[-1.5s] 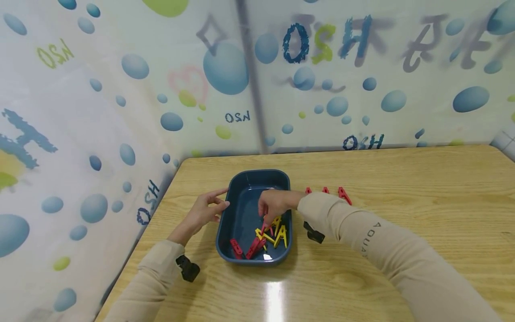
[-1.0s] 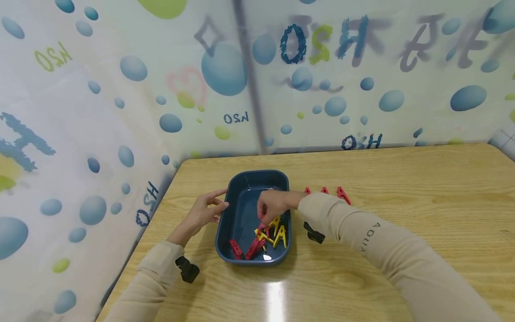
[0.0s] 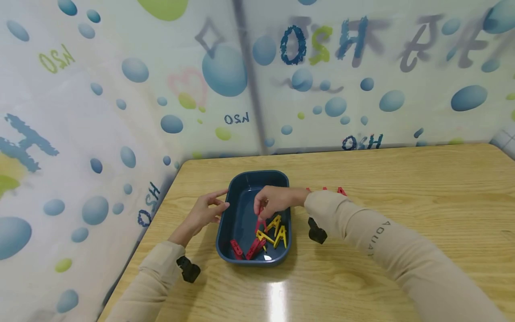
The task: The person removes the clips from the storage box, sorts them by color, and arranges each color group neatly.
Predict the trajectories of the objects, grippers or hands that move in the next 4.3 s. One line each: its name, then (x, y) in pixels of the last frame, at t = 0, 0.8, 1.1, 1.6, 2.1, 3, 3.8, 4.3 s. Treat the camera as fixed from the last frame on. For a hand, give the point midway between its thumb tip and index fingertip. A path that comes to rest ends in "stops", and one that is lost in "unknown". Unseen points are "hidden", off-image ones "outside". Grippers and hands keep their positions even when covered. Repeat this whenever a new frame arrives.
red plastic clip: (261, 221) (278, 202) (307, 188) (341, 185) (360, 187) (362, 193) stops
right hand: (254, 218) (270, 192) (299, 177) (331, 171) (351, 174) (354, 182) stops

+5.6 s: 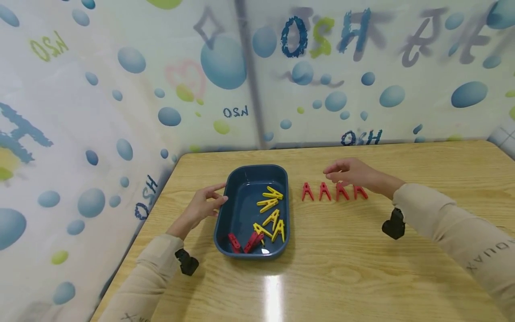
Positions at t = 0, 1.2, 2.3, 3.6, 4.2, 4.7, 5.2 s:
red plastic clip: (253, 242) (253, 242) (255, 246) (258, 230) (281, 211) (322, 186) (362, 184)
right hand: (322, 175) (242, 223) (245, 244) (248, 228) (271, 209) (317, 185) (357, 180)

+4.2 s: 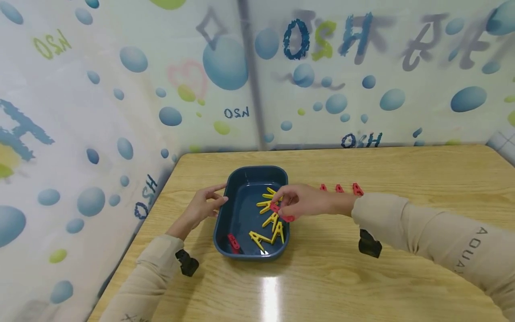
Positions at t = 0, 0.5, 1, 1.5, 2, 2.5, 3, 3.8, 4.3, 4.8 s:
red plastic clip: (282, 212) (323, 188) (362, 186) (374, 188) (372, 189) (374, 190) stops
right hand: (271, 210) (317, 187) (357, 182) (367, 186) (365, 188) (371, 188) (374, 191) (371, 179) (322, 180) (278, 179)

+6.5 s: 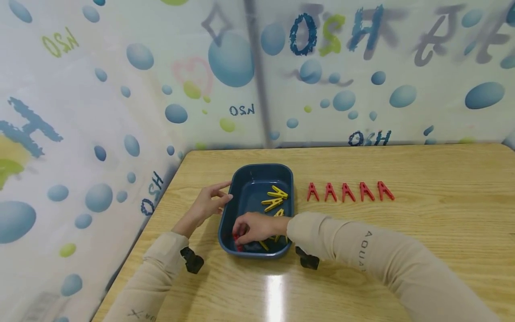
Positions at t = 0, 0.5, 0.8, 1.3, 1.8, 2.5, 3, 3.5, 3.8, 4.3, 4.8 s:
red plastic clip: (238, 241) (239, 241) (239, 241) (238, 241) (240, 236) (266, 200) (313, 180) (367, 166) (393, 169) (409, 178) (404, 186)
right hand: (232, 240) (233, 240) (235, 240) (234, 240) (237, 233) (264, 199) (311, 177) (365, 165) (392, 168) (406, 177) (401, 185)

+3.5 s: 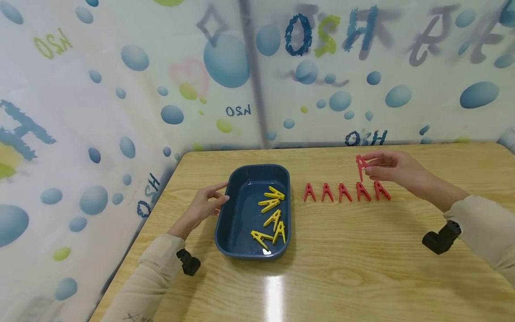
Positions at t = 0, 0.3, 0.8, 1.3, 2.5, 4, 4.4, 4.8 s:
red plastic clip: (362, 166) (389, 169) (404, 178) (399, 186) (398, 190) stops
right hand: (361, 165) (387, 168) (402, 176) (397, 185) (395, 187) (398, 172) (354, 168) (306, 180)

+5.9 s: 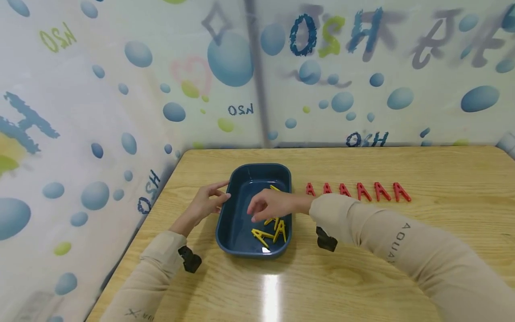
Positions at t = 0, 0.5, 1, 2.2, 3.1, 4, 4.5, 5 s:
yellow plastic clip: (261, 236) (261, 236) (259, 237) (255, 233) (288, 194) (317, 211) (313, 216) (311, 216)
right hand: (247, 219) (249, 231) (251, 237) (246, 230) (279, 187) (310, 202) (308, 208) (306, 207)

